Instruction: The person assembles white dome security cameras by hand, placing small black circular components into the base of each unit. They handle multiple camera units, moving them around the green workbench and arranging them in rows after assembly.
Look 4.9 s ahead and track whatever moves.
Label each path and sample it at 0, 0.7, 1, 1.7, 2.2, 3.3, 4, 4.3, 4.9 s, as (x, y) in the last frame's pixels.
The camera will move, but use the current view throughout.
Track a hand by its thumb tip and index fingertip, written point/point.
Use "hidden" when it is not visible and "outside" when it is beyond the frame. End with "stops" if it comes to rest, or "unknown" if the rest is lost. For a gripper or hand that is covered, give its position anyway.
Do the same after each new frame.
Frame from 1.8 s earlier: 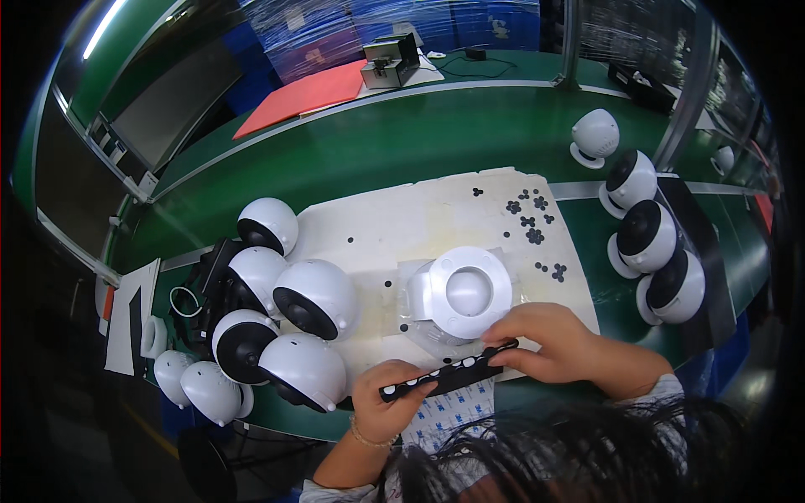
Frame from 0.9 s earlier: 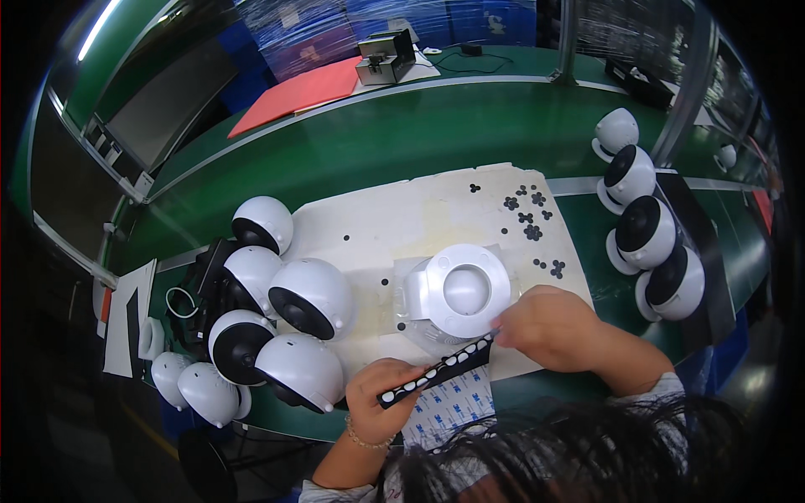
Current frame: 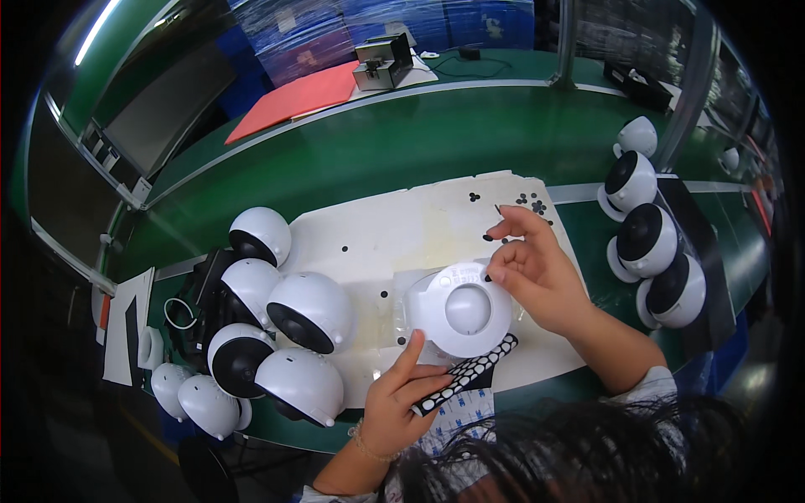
white dome camera: (458, 309) (455, 315) (447, 316) (442, 316) (440, 316) (439, 319) (448, 317) (454, 314) (454, 313)
left hand: (439, 393)/(445, 377) (437, 416)/(442, 391) (441, 407)/(451, 387) (441, 402)/(451, 385) (439, 403)/(451, 385) (437, 395)/(445, 377) stops
right hand: (501, 275)/(497, 210) (500, 287)/(506, 231) (462, 302)/(454, 245) (464, 298)/(461, 249) (466, 298)/(465, 247) (478, 353)/(473, 343) (509, 357)/(506, 349) (509, 338)/(503, 332) (507, 342)/(503, 328)

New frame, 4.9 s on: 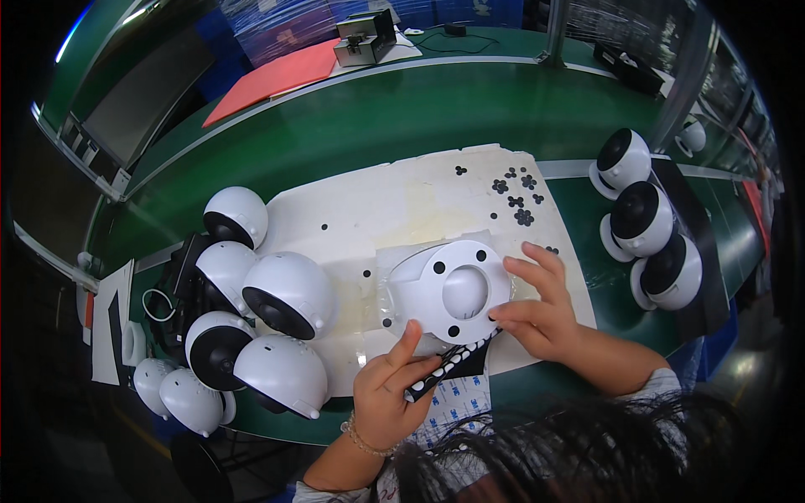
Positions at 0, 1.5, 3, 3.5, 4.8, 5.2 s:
black adhesive pad sheet: (457, 360) (486, 372) (436, 383) (431, 385) (471, 362) (466, 367)
white dome camera: (449, 292) (682, 137) stops
white dome camera: (288, 296) (292, 289) (447, 288) (447, 288) (444, 296) (436, 303)
left hand: (432, 380)/(431, 361) (435, 411)/(463, 386) (439, 381)/(427, 375) (435, 382)/(429, 369) (444, 383)/(435, 372) (446, 382)/(438, 371)
right hand: (502, 323)/(497, 308) (362, 340)/(341, 323) (463, 385)/(444, 382) (443, 404)/(420, 382) (478, 271)/(472, 222) (453, 290)/(438, 255)

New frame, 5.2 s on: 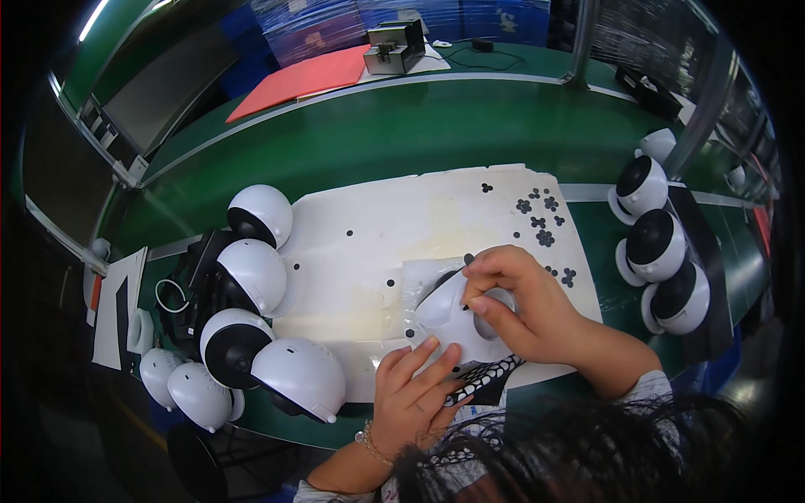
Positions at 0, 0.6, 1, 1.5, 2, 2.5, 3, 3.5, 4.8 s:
black adhesive pad sheet: (483, 380) (486, 377) (489, 375) (485, 379) (482, 380) (482, 379) (484, 376) (490, 372) (512, 393)
white dome camera: (463, 317) (472, 315) (470, 322) (472, 316) (475, 310) (487, 310) (502, 306) (509, 303) (671, 150)
left hand: (462, 394)/(455, 383) (462, 389)/(456, 377) (463, 388)/(455, 378) (461, 386)/(454, 377) (461, 385)/(450, 379) (464, 384)/(448, 377) (461, 383)/(444, 375) (460, 385)/(445, 375) (482, 437)/(508, 427)
right hand: (480, 305)/(470, 272) (501, 333)/(499, 279) (478, 306)/(455, 244) (509, 344)/(508, 334) (498, 347)/(501, 344) (506, 371)/(502, 351) (517, 358)/(522, 351) (525, 326)/(524, 315) (433, 326)/(418, 320)

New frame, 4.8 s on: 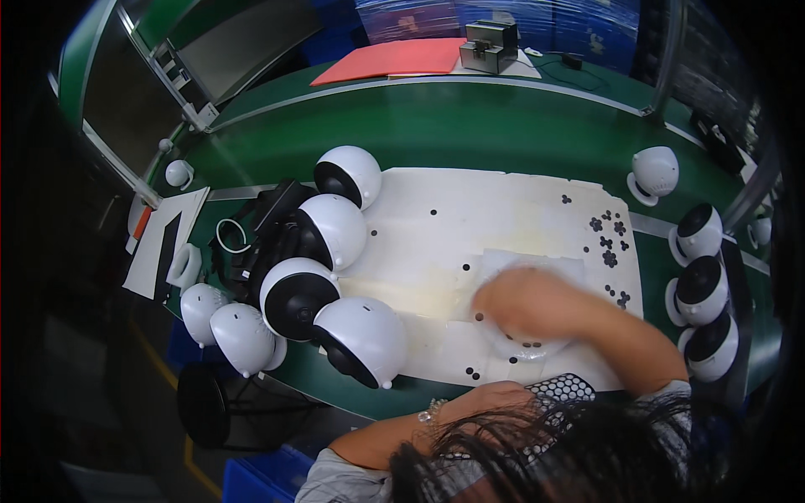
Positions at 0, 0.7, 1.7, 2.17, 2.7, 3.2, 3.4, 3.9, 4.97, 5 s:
black adhesive pad sheet: (553, 397) (560, 401) (521, 369) (518, 369) (533, 370) (533, 374) (533, 375) (531, 378) stops
white dome camera: (360, 341) (520, 298) (556, 301) (556, 301) (556, 301) (552, 304) (551, 305) (550, 307) (543, 301) (543, 301)
left hand: (514, 435)/(542, 430) (515, 425)/(550, 420) (492, 379)/(494, 365) (495, 378)/(498, 361) (502, 382)/(515, 361) (512, 394)/(520, 370) (509, 395)/(519, 372) (499, 398)/(523, 369) (498, 384)/(519, 366) (499, 384)/(519, 366)
right hand: (497, 317)/(483, 308) (571, 283)/(563, 261) (577, 376)/(578, 373) (579, 371)/(589, 358) (602, 307)/(614, 263) (596, 285)/(608, 225) (593, 292)/(604, 239) (569, 289)/(594, 220) (555, 343)/(554, 339) (555, 344)/(553, 340)

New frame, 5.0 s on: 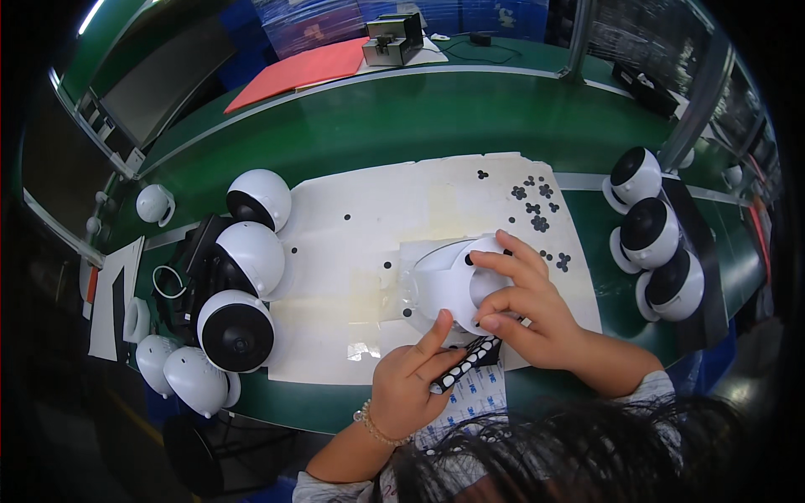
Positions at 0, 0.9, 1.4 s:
right hand: (486, 326)/(484, 322) (500, 356)/(493, 358) (515, 312)/(512, 305)

